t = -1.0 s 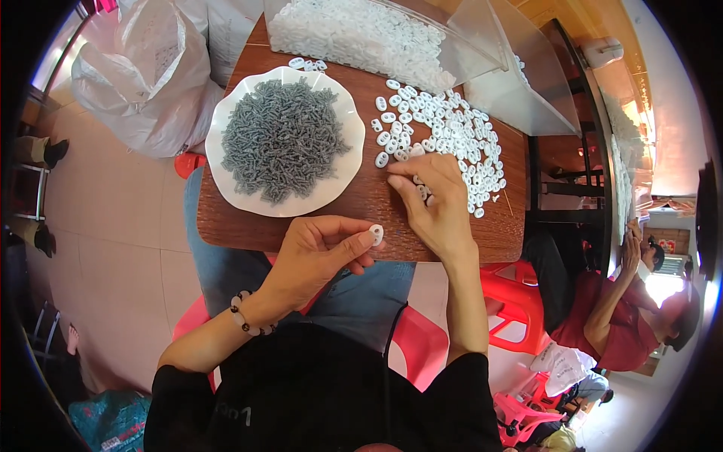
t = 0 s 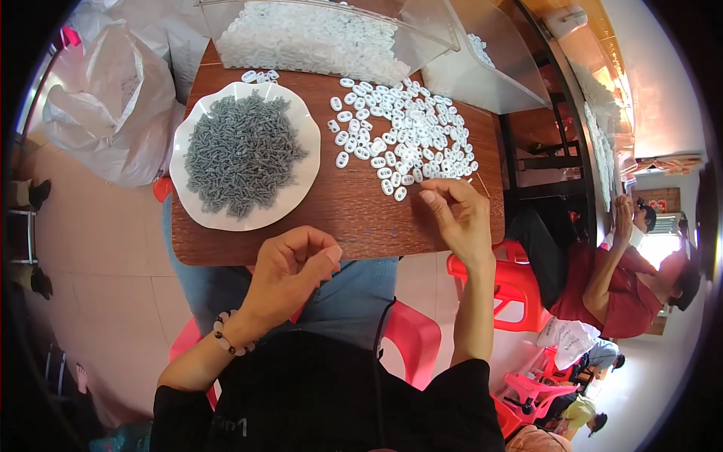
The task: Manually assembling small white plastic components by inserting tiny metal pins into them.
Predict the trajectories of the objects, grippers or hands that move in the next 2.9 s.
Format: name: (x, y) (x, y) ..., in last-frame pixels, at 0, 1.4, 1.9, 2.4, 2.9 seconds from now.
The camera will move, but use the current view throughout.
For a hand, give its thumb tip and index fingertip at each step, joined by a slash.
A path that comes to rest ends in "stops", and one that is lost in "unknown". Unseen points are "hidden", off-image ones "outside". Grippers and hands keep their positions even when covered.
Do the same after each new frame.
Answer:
white oval plastic piece: (333, 125) (333, 125) (333, 125) (332, 124) (357, 150)
right hand: (427, 198)/(427, 188) (350, 257)/(352, 241) (353, 174)/(355, 163) (343, 128)/(337, 117) (363, 156)/(370, 146)

